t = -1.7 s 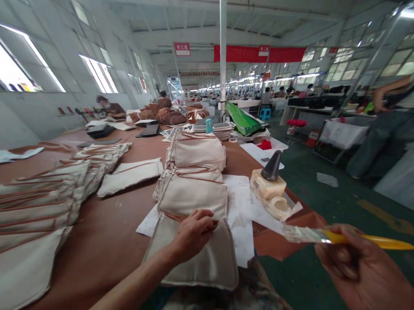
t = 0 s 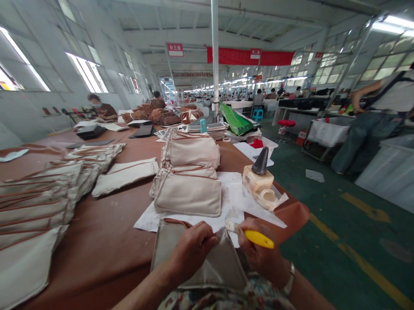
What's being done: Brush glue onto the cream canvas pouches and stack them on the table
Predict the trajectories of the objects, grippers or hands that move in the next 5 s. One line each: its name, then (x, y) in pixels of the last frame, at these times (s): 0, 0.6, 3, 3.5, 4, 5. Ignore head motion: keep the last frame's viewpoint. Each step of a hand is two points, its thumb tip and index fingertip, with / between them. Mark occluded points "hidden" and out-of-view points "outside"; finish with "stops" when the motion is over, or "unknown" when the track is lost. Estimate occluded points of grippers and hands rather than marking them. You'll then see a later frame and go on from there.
yellow-handled glue brush: (249, 234) (260, 231) hidden hidden hidden (300, 198)
cream canvas pouch: (197, 257) (193, 264) (166, 236) (128, 181) stops
cream canvas pouch: (188, 195) (188, 195) (188, 195) (188, 195) (188, 189) (210, 204)
left hand: (213, 236)/(207, 243) (219, 278)/(219, 285) (150, 209)/(150, 210) (140, 153)/(143, 150) (210, 178)/(208, 180) (214, 190)/(214, 195)
right hand: (242, 230)/(240, 232) (254, 223)/(254, 231) unknown

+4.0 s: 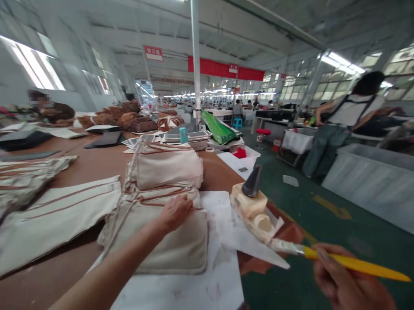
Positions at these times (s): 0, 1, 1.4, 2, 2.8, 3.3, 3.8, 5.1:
yellow-handled glue brush: hidden (314, 239) (341, 256) (344, 303) outside outside hidden outside
cream canvas pouch: (162, 237) (195, 284) outside outside outside outside outside outside
left hand: (194, 210)/(192, 212) (202, 245)/(202, 252) (215, 266)/(219, 270) (225, 306)/(230, 306) outside outside (182, 257)/outside outside

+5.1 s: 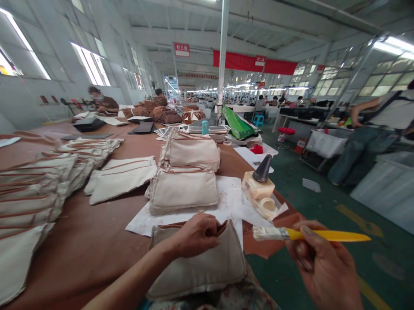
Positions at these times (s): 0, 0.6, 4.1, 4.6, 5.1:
yellow-handled glue brush: (307, 235) (256, 218) hidden hidden hidden
cream canvas pouch: (197, 260) (199, 263) (122, 174) (126, 174) (126, 174)
cream canvas pouch: (184, 191) (184, 191) (184, 191) (185, 188) (192, 213)
left hand: (215, 242)/(210, 242) (209, 251)/(223, 250) (145, 171)/(150, 165) (200, 176)/(199, 173) (206, 195)/(209, 193)
right hand: (299, 225)/(300, 232) (256, 211)/(256, 218) unknown

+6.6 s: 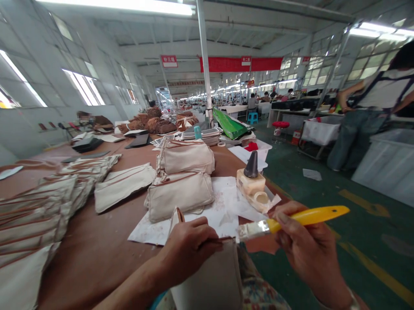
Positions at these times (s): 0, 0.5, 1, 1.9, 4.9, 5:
yellow-handled glue brush: (290, 221) hidden hidden (255, 205) hidden (289, 196)
cream canvas pouch: (207, 271) (239, 232) (194, 255) (201, 259) (114, 200) (114, 200)
left hand: (218, 243)/(215, 247) (244, 198)/(233, 197) (187, 202)/(183, 210) (223, 226)/(227, 226) (188, 175)/(187, 176) (194, 175)/(192, 177)

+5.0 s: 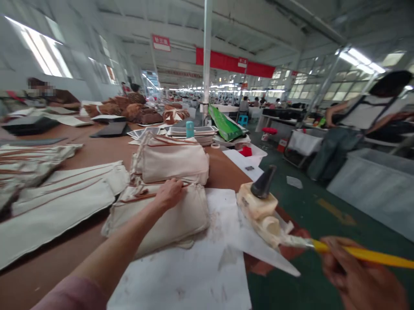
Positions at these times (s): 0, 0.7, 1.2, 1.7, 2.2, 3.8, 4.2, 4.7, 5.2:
yellow-handled glue brush: (346, 251) (305, 231) (331, 255) outside outside hidden (350, 298) (327, 285) (329, 287)
cream canvas pouch: (158, 220) (173, 227) (184, 291) outside outside outside outside outside outside
left hand: (187, 189)/(184, 191) (194, 202)/(189, 203) (221, 255)/(218, 269) outside outside (193, 255)/(180, 265) (215, 267)/(210, 264) (232, 294)/(231, 289) outside
right hand: (330, 241)/(326, 247) (301, 226)/(297, 232) (324, 247)/(318, 248) outside outside unknown

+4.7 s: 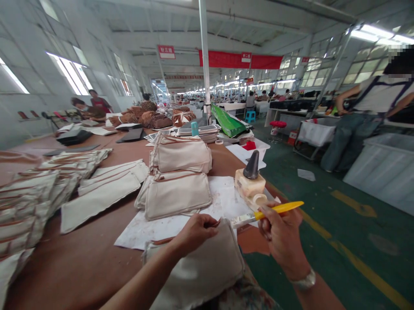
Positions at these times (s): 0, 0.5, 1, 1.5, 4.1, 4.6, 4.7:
yellow-handled glue brush: (267, 213) (267, 214) (261, 230) (313, 239) hidden hidden hidden
cream canvas pouch: (197, 267) (200, 275) (193, 283) (185, 256) (95, 210) stops
cream canvas pouch: (177, 195) (177, 195) (177, 195) (177, 195) (167, 192) (168, 201) (168, 206)
left hand: (217, 231)/(218, 232) (222, 250)/(225, 255) (220, 252)/(225, 255) (231, 288)/(230, 286) (187, 180)/(182, 179) (197, 179)/(194, 182) (198, 188)/(194, 188)
right hand: (262, 205)/(263, 213) (258, 206)/(259, 213) (257, 221)/(257, 231) (297, 225)/(297, 235) unknown

